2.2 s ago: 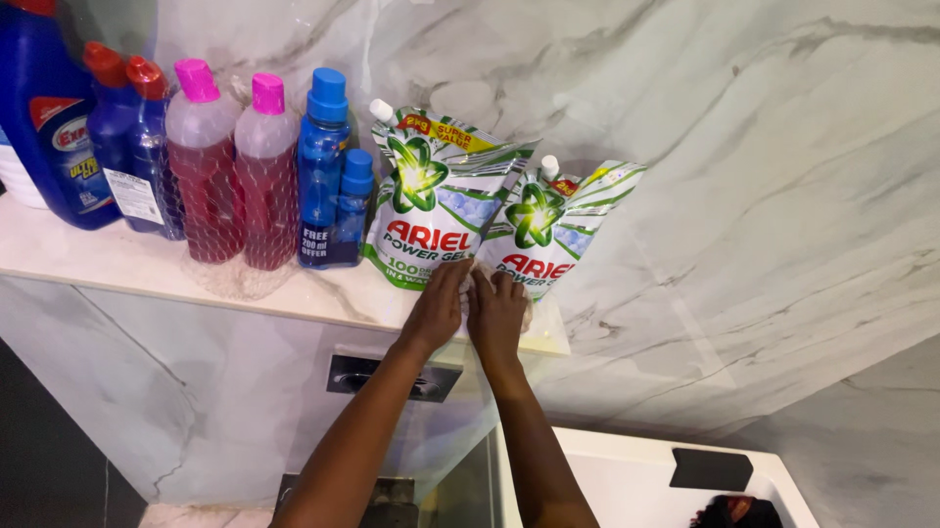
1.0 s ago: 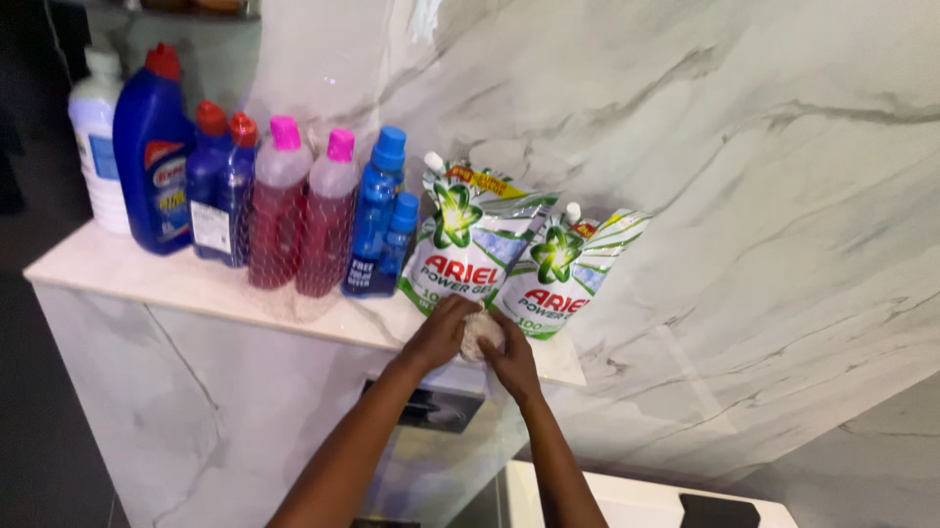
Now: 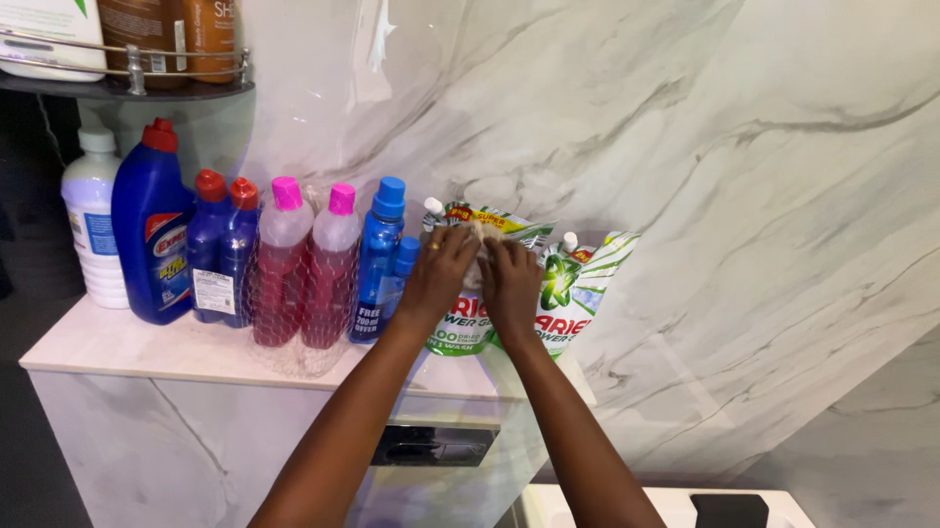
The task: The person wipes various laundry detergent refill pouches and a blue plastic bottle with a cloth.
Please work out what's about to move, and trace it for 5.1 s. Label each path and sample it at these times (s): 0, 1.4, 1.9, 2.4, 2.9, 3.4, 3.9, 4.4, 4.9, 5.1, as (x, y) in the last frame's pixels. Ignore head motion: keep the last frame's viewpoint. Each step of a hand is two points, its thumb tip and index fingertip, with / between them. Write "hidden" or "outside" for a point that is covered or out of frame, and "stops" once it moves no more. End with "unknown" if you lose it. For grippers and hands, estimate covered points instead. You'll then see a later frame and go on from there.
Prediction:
beige cloth: (479, 255) (495, 266) (481, 265) (471, 275) (513, 265) (519, 281) (492, 329) (442, 285) (438, 306) (442, 299)
left hand: (465, 262)/(475, 239) (483, 270)/(493, 252) (469, 269)/(478, 251) (457, 293)/(469, 271) (508, 288)/(512, 272) (514, 310)/(520, 295) (478, 344)/(490, 323) (429, 306)/(432, 275) (428, 323)/(431, 292) (432, 318)/(432, 286)
right hand: (481, 261)/(488, 240) (500, 277)/(504, 255) (487, 275)/(492, 255) (481, 292)/(477, 265) (514, 295)/(520, 270) (517, 317)/(529, 293) (488, 346)/(499, 322) (454, 311)/(449, 281) (448, 318)/(441, 293) (450, 315)/(442, 288)

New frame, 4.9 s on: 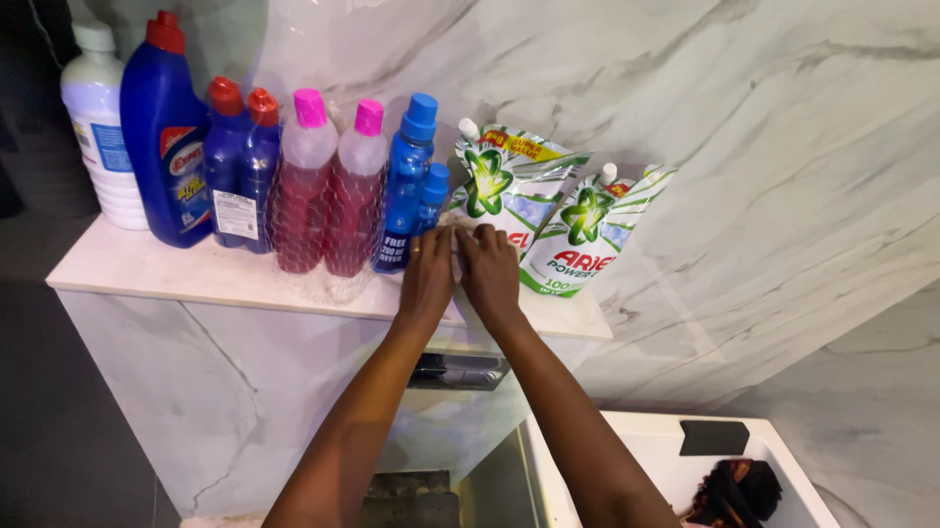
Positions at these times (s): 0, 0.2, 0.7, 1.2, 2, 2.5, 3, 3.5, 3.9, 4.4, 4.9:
beige cloth: (455, 242) (460, 235) (450, 258) (475, 293) (507, 261) (504, 273) (517, 272) (510, 282) (538, 264) (562, 288) (568, 288)
left hand: (444, 259)/(448, 226) (448, 253)/(449, 221) (440, 278)/(446, 251) (461, 299)/(467, 276) (484, 303)/(503, 272) (480, 307)/(494, 276) (492, 307)/(510, 276) stops
right hand: (465, 254)/(460, 227) (468, 251)/(461, 223) (462, 279)/(455, 251) (493, 300)/(485, 274) (520, 274)/(521, 254) (521, 282)/(524, 255) (535, 280)/(536, 255) (522, 291)/(521, 262) (552, 279)/(553, 251) (582, 294)/(586, 271) (577, 287)/(588, 265)

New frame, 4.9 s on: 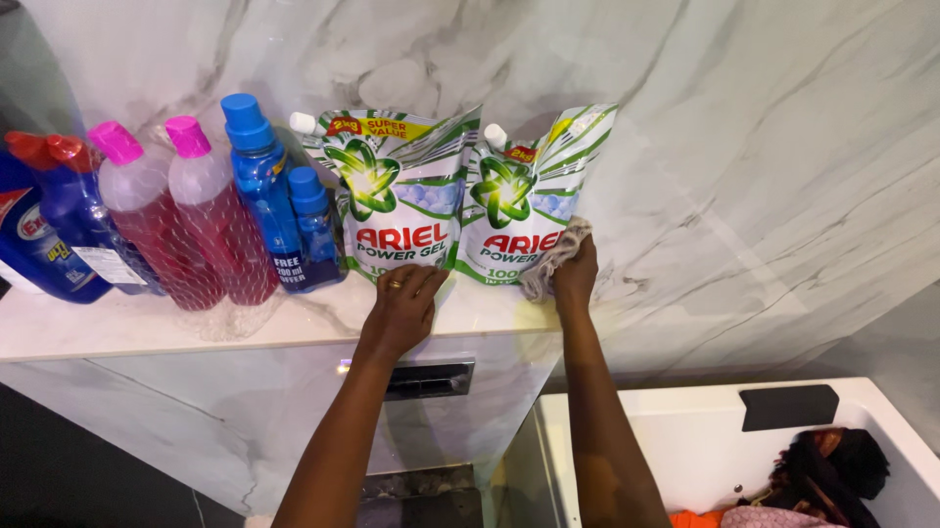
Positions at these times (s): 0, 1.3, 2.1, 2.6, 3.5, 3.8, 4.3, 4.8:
beige cloth: (555, 258) (434, 246) (400, 150) (330, 185) (367, 226) (396, 251) (435, 290) (442, 259)
left hand: (430, 301)/(445, 271) (371, 278)/(355, 242) (379, 282)/(365, 243) (383, 282)/(369, 249) (371, 284)/(344, 248) (370, 286)/(354, 251) (404, 294)/(407, 293) (422, 289)/(419, 261)
right hand: (565, 256)/(577, 227) (453, 247)/(460, 217) (434, 152)/(427, 122) (351, 185)/(330, 149) (384, 267)/(356, 240) (414, 298)/(383, 274) (458, 312)/(439, 302) (451, 308)/(455, 258)

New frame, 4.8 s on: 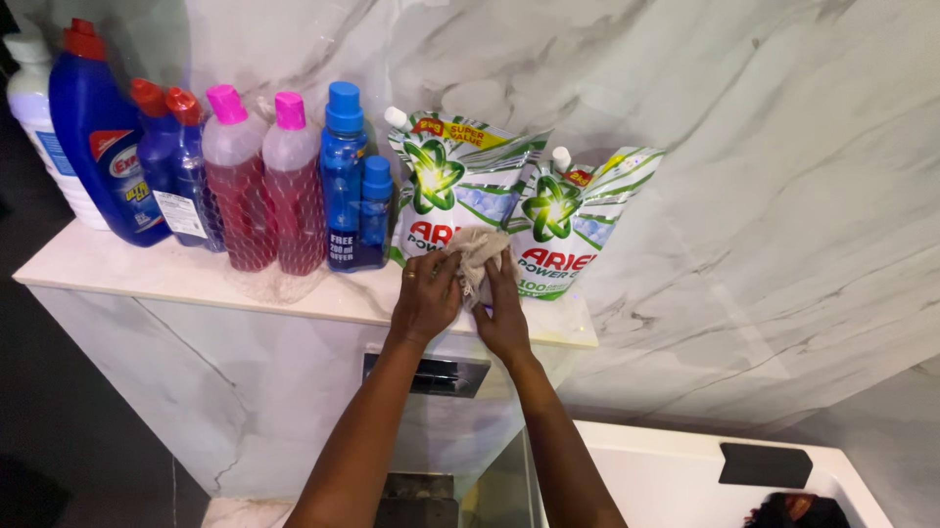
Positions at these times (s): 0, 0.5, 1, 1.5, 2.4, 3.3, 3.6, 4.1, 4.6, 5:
beige cloth: (476, 258) (464, 275) (463, 284) (436, 290) (420, 302) (540, 292) (536, 293) (553, 312) (481, 303) (439, 286)
left hand: (454, 283)/(457, 256) (459, 281)/(444, 275) (453, 302)/(456, 272) (407, 304)/(415, 290) (398, 334)/(401, 309) (519, 331)/(533, 302) (513, 335)/(532, 305) (521, 345)/(537, 319) (464, 327)/(459, 316) (421, 305)/(414, 297)
right hand: (475, 305)/(487, 259) (472, 310)/(469, 286) (472, 312)/(463, 288) (443, 323)/(435, 299) (427, 335)/(424, 314) (555, 311)/(553, 303) (550, 305)/(555, 297) (552, 337)/(552, 325) (483, 333)/(483, 320) (445, 306)/(443, 298)

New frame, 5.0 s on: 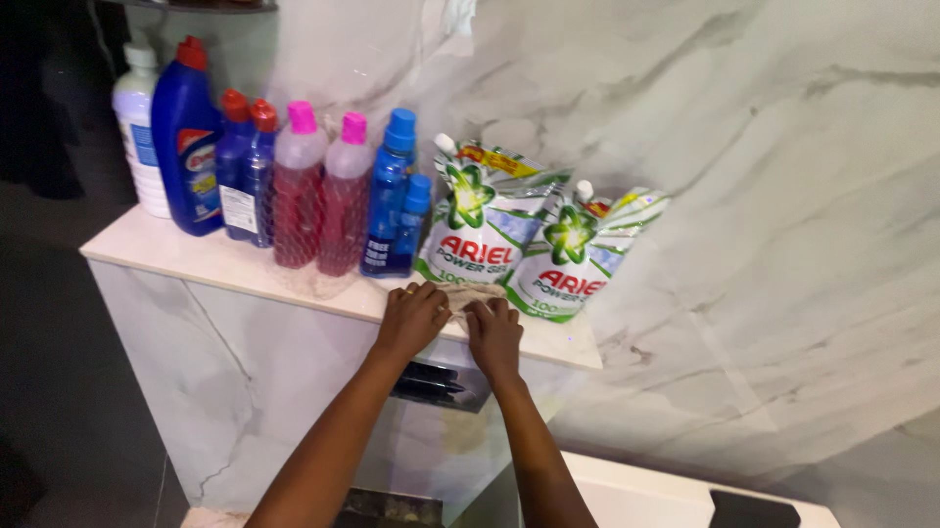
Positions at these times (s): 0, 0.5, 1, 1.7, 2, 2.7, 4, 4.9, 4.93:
beige cloth: (467, 298) (462, 271) (447, 225) (378, 150) (381, 140) (376, 116) (380, 181) (428, 261) (433, 264)
left hand: (449, 312)/(444, 304) (437, 284)/(435, 276) (426, 280)/(414, 253) (421, 278)/(409, 259) (422, 278)/(412, 256) (421, 276)/(417, 258) (426, 279)/(426, 269) (424, 293)/(435, 291) (421, 288)/(433, 286)
right hand: (470, 316)/(469, 309) (459, 303)/(459, 282) (453, 242)/(444, 217) (377, 178)/(377, 147) (395, 170)/(389, 142) (379, 146)/(384, 125) (392, 213)/(386, 188) (444, 276)/(451, 270) (449, 280)/(455, 274)

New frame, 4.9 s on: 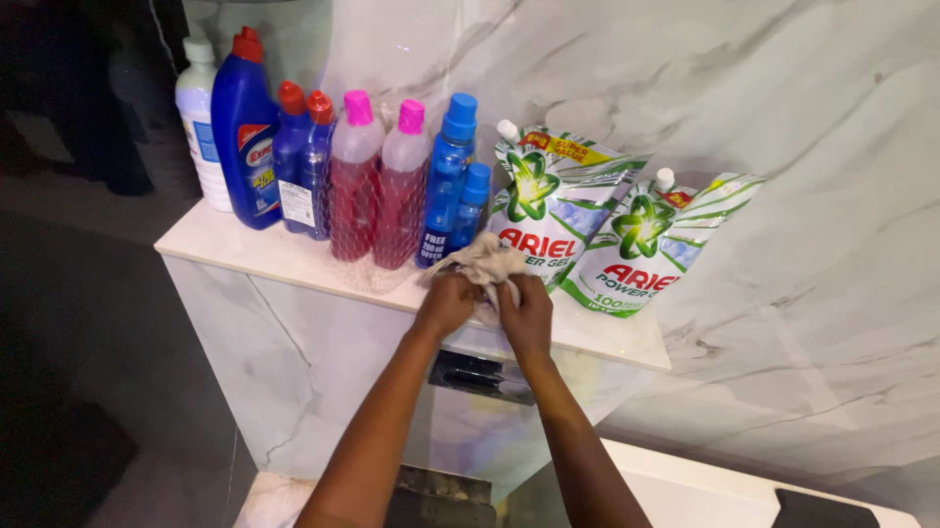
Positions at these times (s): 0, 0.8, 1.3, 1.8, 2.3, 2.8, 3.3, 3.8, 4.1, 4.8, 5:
beige cloth: (483, 267) (496, 293) (499, 294) (497, 298) (520, 312) (540, 294) (547, 304) (533, 321) (546, 268) (542, 269) (534, 287)
blue bottle twin pack: (452, 188) (455, 188) (470, 182) (485, 217) (514, 275) (540, 282) (532, 278) (526, 267) (512, 259) stops
left hand: (470, 291)/(482, 289) (459, 251)/(409, 220) (482, 182)/(438, 150) (491, 145)/(477, 128) (538, 199)/(529, 183) (567, 191)/(552, 171) (492, 304)/(477, 253) (499, 319)/(488, 264) stops
right hand: (500, 286)/(506, 278) (507, 300)/(517, 292) (509, 300)/(517, 291) (510, 302)/(518, 294) (538, 301)/(535, 283) (545, 296)/(572, 270) (536, 295)/(559, 274) (528, 316)/(544, 296) (526, 273)/(559, 246) (519, 304)/(537, 268) (511, 324)/(524, 289)

